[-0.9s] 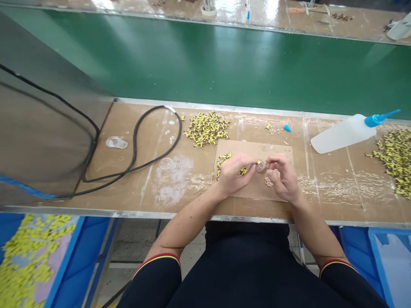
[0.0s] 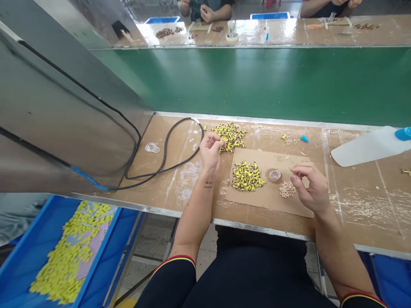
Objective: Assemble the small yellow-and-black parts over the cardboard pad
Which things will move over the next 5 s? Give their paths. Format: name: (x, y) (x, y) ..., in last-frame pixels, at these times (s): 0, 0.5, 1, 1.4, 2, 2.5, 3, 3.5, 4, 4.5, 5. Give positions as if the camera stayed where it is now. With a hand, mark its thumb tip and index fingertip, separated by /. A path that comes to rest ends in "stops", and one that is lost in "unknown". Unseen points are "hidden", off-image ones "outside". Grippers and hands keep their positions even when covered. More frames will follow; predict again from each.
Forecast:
small yellow-and-black part: hidden hidden hidden hidden hidden hidden hidden (255, 155) (279, 179) stops
left hand: (224, 143)/(217, 141) (220, 143)/(214, 142) (216, 137)/(212, 136) (211, 138)/(209, 137) (216, 139)/(217, 136) (252, 165)/(258, 164) (251, 163)/(252, 167) (250, 157)/(258, 154) (278, 185)/(281, 186) (279, 184)/(280, 187) (278, 180)/(280, 181)
right hand: (291, 176)/(290, 173) (290, 176)/(289, 174) (290, 176)/(288, 175) (291, 177)/(287, 176) (303, 171)/(300, 173) (294, 184)/(290, 185) (294, 185)/(291, 187) (296, 182)/(295, 188) (286, 186)/(285, 183) (279, 185)/(280, 181) (284, 180)/(282, 184)

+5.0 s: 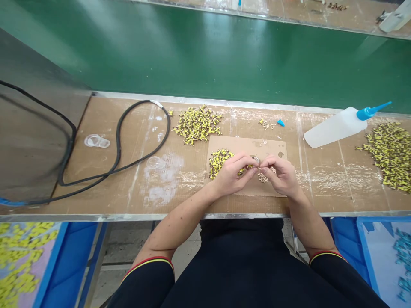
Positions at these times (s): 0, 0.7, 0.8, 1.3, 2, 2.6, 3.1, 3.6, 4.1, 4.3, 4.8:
small yellow-and-black part: (258, 167) (234, 144) (234, 144) (235, 145) (247, 157) (259, 165) (260, 165) (258, 168) (257, 169) (258, 168) (258, 172)
tiny beige peg: (259, 169) (258, 158) (258, 158) (258, 159) (264, 162) (262, 165) hidden hidden hidden hidden hidden
left hand: (256, 168)/(258, 169) (236, 148)/(236, 141) (237, 148)/(236, 142) (236, 148)/(237, 143) (247, 158)/(247, 156) (258, 168)/(258, 171) (258, 169)/(258, 171) (256, 172)/(261, 175) (259, 172)/(256, 172) (260, 174)/(255, 167) (262, 175)/(252, 176)
right hand: (261, 167)/(260, 171) (260, 159)/(260, 163) (260, 159)/(259, 163) (260, 160)/(260, 164) (264, 162)/(264, 164) (261, 168)/(261, 170) (261, 167)/(261, 170) (260, 171)/(258, 172) (260, 172)/(257, 171) (261, 172)/(261, 164) (261, 174)/(265, 162)

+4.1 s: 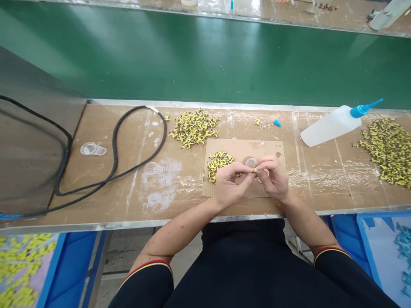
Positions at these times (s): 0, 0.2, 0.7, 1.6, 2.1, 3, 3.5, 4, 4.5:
small yellow-and-black part: (255, 170) (255, 169) (256, 173) (248, 168) (182, 127) hidden hidden hidden hidden
left hand: (256, 173)/(254, 173) (258, 175)/(253, 169) (260, 176)/(250, 177) (246, 169)/(237, 168) (182, 127)/(179, 126) (178, 130)/(179, 128) (220, 156)/(226, 154) (222, 156)/(222, 158) (226, 149)/(219, 148)
right hand: (257, 173)/(255, 172) (259, 173)/(259, 165) (259, 175)/(262, 163) (260, 183)/(260, 168) (269, 175)/(263, 166) (271, 166)/(269, 166) (279, 153)/(277, 157) (270, 170)/(267, 170) (268, 171)/(266, 176)

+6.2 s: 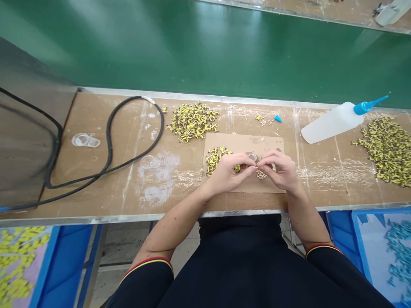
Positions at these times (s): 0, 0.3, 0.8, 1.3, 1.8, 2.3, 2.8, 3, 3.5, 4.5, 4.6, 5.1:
small yellow-and-black part: (255, 164) (254, 164) (238, 144) (240, 149) (240, 151) (247, 159) (247, 159) (243, 155) (241, 149) (245, 152) (248, 156) (255, 162)
tiny beige peg: (258, 166) (257, 166) (257, 157) (255, 156) (257, 156) (261, 159) (262, 159) (258, 155) (256, 155) (259, 155) (261, 158) (258, 162)
left hand: (256, 168)/(257, 171) (256, 167)/(256, 172) (238, 148)/(238, 139) (240, 152)/(240, 149) (247, 156)/(241, 147) (255, 163)/(249, 160) (254, 165)/(245, 161) (248, 159)/(240, 154) (240, 153)/(240, 150) (243, 154)/(243, 152) (247, 157)/(247, 155) (258, 166)/(254, 166)
right hand: (258, 166)/(255, 168) (257, 166)/(254, 169) (260, 156)/(258, 159) (258, 157)/(255, 160) (259, 157)/(257, 159) (262, 160)/(260, 161) (263, 159)/(262, 161) (261, 155)/(258, 158) (257, 156)/(256, 159) (261, 155)/(259, 158) (263, 157)/(261, 159) (259, 164)/(259, 166)

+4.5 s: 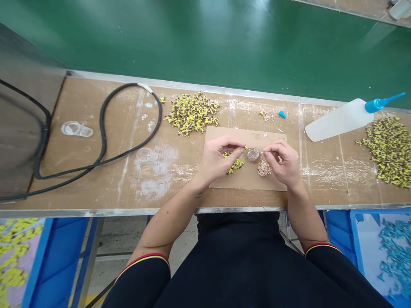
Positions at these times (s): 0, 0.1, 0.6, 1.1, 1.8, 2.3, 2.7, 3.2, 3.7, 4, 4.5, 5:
small yellow-and-black part: (247, 148) (250, 152) (258, 159) (259, 160) (258, 161) (260, 165) (260, 167) (213, 131) (258, 167) (259, 166) (257, 170) (256, 172)
left hand: (245, 150)/(246, 148) (250, 154)/(250, 151) (261, 163)/(257, 162) (259, 163)/(257, 164) (256, 167)/(262, 174) (260, 169)/(254, 147) (260, 168)/(252, 147) (213, 132)/(208, 130) (258, 170)/(256, 170) (260, 170)/(259, 169) (257, 173)/(255, 160) (257, 175)/(253, 167)
right hand: (264, 152)/(262, 154) (266, 154)/(264, 156) (262, 161)/(261, 163) (262, 160)/(260, 164) (258, 164)/(260, 167) (262, 165)/(260, 167) (261, 165)/(258, 166) (274, 159)/(273, 157) (258, 170)/(258, 171) (260, 167)/(259, 169) (256, 170)/(257, 174) (254, 173)/(258, 177)

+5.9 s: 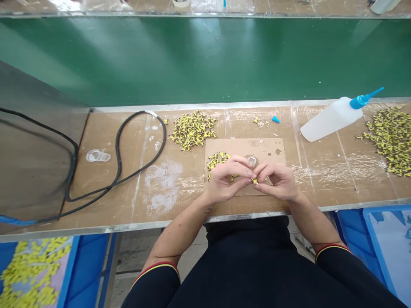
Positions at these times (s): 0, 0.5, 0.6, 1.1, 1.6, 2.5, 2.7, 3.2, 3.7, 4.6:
small yellow-and-black part: (255, 181) (253, 176) (252, 171) hidden hidden hidden hidden hidden hidden hidden
small yellow-and-black part: hidden hidden hidden hidden hidden hidden hidden (227, 156) (238, 159) (254, 170)
tiny beige peg: hidden hidden hidden hidden hidden hidden hidden (268, 165) (263, 163) (256, 170)
left hand: (255, 184)/(254, 180) (255, 178)/(253, 176) (249, 172)/(248, 172) (183, 135)/(181, 129) (225, 161)/(228, 157) (225, 158)/(227, 159) (225, 158)/(227, 159) (226, 157)/(227, 159) (234, 158)/(239, 158) (255, 175)/(255, 178)
right hand: (253, 187)/(259, 187) (252, 182)/(258, 182) (252, 179)/(256, 177) (264, 166)/(266, 167) (268, 172)/(266, 172) (266, 170)/(267, 176) (265, 173)/(265, 175) (270, 164)/(269, 169) (266, 163)/(262, 167) (255, 173)/(252, 170)

